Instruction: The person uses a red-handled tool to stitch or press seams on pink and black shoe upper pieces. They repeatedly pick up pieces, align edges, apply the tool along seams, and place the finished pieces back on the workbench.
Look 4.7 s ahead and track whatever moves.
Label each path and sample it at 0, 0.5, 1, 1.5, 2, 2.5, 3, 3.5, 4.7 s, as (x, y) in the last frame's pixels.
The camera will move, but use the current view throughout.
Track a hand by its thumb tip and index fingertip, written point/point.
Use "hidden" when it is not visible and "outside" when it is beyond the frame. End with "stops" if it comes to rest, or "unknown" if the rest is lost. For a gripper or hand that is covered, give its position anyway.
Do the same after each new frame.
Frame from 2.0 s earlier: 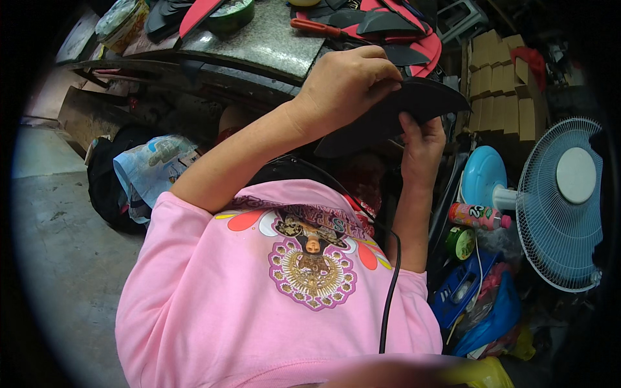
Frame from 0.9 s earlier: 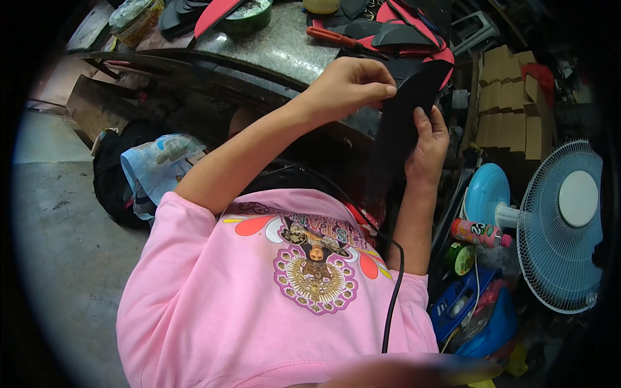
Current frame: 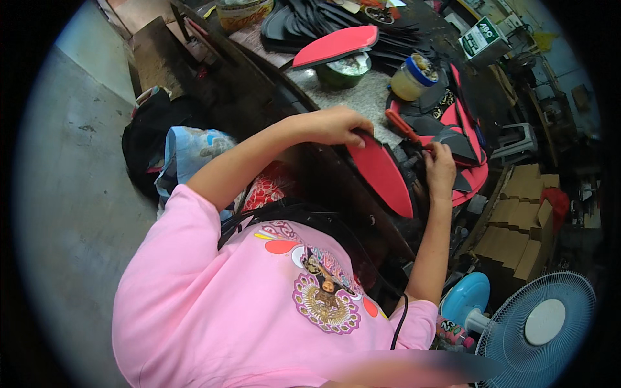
pink and black shoe upper piece: (381, 175) (384, 169) (385, 153) (381, 152) (380, 151) (376, 146) (376, 147) (377, 148) (381, 147)
red-handled tool: (408, 131) (457, 139) (431, 117) (414, 109) (416, 104) (410, 106) (415, 105) stops
left hand: (361, 148)/(368, 135) (370, 136)/(370, 119) (367, 134)/(366, 120) (366, 135)/(370, 123) (363, 133)/(365, 121) (295, 174)/(298, 173) (290, 209)/(297, 210) (290, 217)/(292, 209) (327, 172)/(338, 155)
right hand: (425, 151)/(429, 147) (431, 135)/(436, 132) (404, 118)/(411, 118) (389, 118)/(399, 114) (391, 111)/(397, 109) stops

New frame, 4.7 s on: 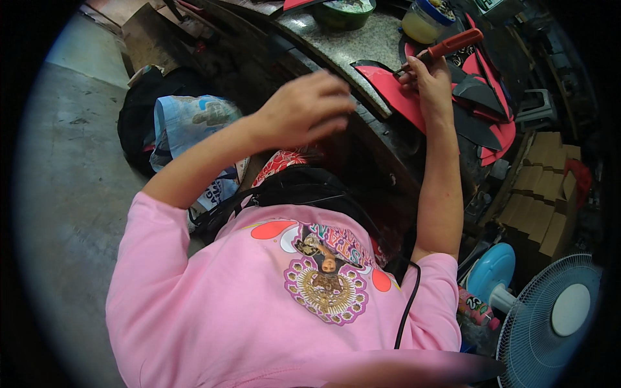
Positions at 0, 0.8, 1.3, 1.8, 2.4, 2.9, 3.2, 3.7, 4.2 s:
red-handled tool: (440, 50) (429, 41) (437, 48) (431, 47) (428, 46) (426, 48) (429, 45) (425, 46) (419, 46)
left hand: (338, 125)/(350, 105) (376, 79)/(378, 67) (379, 79)/(383, 68) (381, 79)/(379, 67) (379, 77)/(376, 65) (374, 75)/(372, 62) (369, 77)/(371, 68) (368, 76)/(370, 66) (367, 77)/(366, 67)
right hand: (409, 55)/(416, 56) (403, 54)/(411, 48) (406, 56)/(415, 51) (401, 56)/(411, 49) (397, 56)/(407, 48) (392, 58)/(402, 52) (399, 51)/(409, 48) (395, 54)/(403, 50) (388, 56)/(397, 50)

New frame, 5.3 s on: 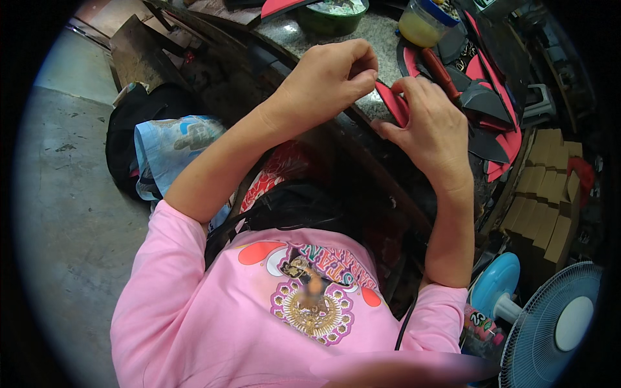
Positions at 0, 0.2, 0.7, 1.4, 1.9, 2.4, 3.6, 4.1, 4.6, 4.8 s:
pink and black shoe upper piece: (395, 105) (421, 90) (417, 101) (410, 74) (353, 93) (343, 99) (328, 104) (322, 101) (332, 108) (325, 98)
wooden-handled hammer: hidden hidden hidden (444, 151) (444, 151) (474, 141) (473, 114) (431, 132) (416, 112) (442, 134)
left hand: (372, 78)/(365, 71) (394, 66)/(393, 55) (424, 67)/(418, 73) (385, 79)/(378, 75) (353, 74)/(341, 66) (347, 83)/(330, 73) (330, 79)/(319, 74) (326, 78)/(315, 73) (336, 85)/(327, 75) (323, 77)/(312, 67)
right hand: (388, 108)/(406, 89) (416, 87)/(422, 87) (421, 93)/(424, 87) (483, 71)/(483, 63) (452, 94)/(453, 86) (479, 164)/(484, 150) (470, 141)/(471, 116) (448, 153)/(451, 134) (428, 134)/(431, 117) (444, 157)/(455, 135)

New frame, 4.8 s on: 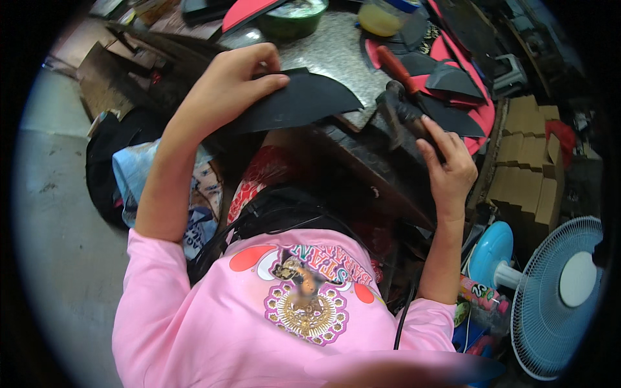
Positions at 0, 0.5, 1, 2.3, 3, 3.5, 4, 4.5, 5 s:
pink and black shoe upper piece: (291, 101) (434, 67) (475, 68) stops
wooden-handled hammer: (411, 118) (416, 142) (416, 142) (416, 142) (416, 142) (416, 142) (435, 140) (449, 139) (427, 109)
black shoe upper piece: hidden hidden hidden (411, 25) (498, 71) (449, 114) (422, 133) (359, 67) (389, 122)
left hand: (286, 80)/(275, 72) (371, 56)/(369, 23) (348, 64)/(347, 52) (344, 69)/(343, 64) (344, 70)/(343, 65) (345, 69)/(347, 58) (380, 95)/(401, 85) (332, 85)/(337, 69) (348, 91)/(352, 77)
right hand: (417, 140)/(424, 117) (480, 100)/(486, 85) (477, 56)/(481, 52) (395, 35)/(410, 26) (511, 97)/(514, 82) (475, 162)/(478, 144) (460, 160)/(463, 140) (455, 166)/(466, 152) (426, 110)/(429, 102)

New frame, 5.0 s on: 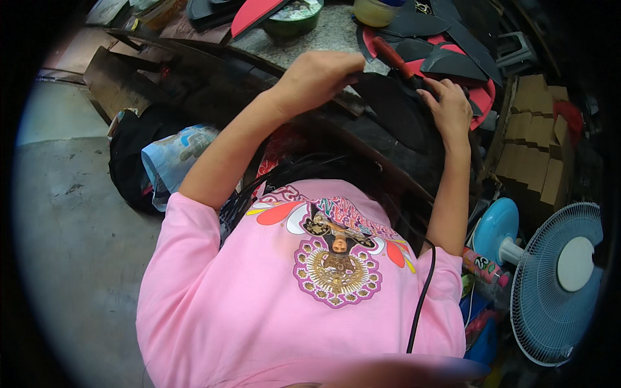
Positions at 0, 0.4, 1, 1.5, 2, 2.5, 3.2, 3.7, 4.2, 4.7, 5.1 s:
red-handled tool: (398, 63) (457, 47) (420, 46) (417, 52) (417, 51) (411, 50) (407, 53) stops
wooden-handled hammer: (427, 92) (441, 105) (459, 123) stops
black shoe upper piece: (390, 107) (398, 98) (375, 89) stops
left hand: (353, 80)/(356, 68) (359, 81)/(355, 66) (354, 67)/(358, 55) (351, 71)/(358, 63) (352, 70)/(356, 62) (353, 70)/(349, 64) stops
right hand: (427, 91)/(430, 84) (434, 62)/(434, 60) (388, 48)/(395, 49) (384, 54)/(391, 52) (384, 52)/(391, 50) (379, 52)/(388, 49) stops

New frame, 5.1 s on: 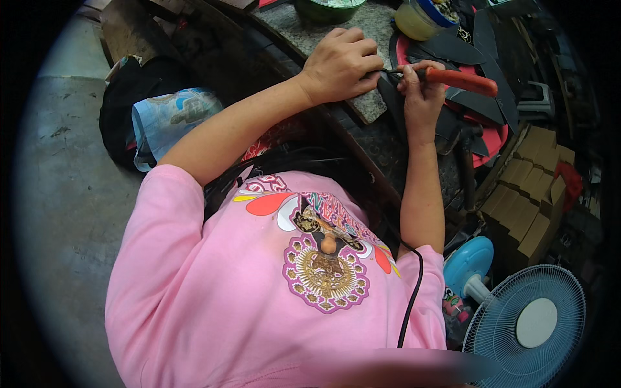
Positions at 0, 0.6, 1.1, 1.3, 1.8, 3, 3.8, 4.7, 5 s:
red-handled tool: (440, 77) (438, 74) (441, 74) (432, 73) (436, 75) (484, 96) stops
black shoe upper piece: (392, 101) (391, 100) (391, 98) (388, 97) (391, 97) (439, 117) (414, 116) (391, 131) (389, 135)
left hand: (374, 73)/(375, 65) (372, 68)/(372, 60) (370, 68)/(370, 63) (369, 68)/(370, 62) (368, 68)/(367, 65) (429, 104)/(433, 85) (417, 98)/(417, 89) (412, 118)/(409, 107) (405, 123)/(403, 107)
right hand: (407, 65)/(416, 64) (403, 64)/(413, 63) (400, 63)/(411, 62) (392, 63)/(403, 61) (397, 63)/(406, 61) (453, 116)/(458, 109) (419, 119)/(416, 110) (421, 121)/(419, 117) (421, 122)/(418, 120)

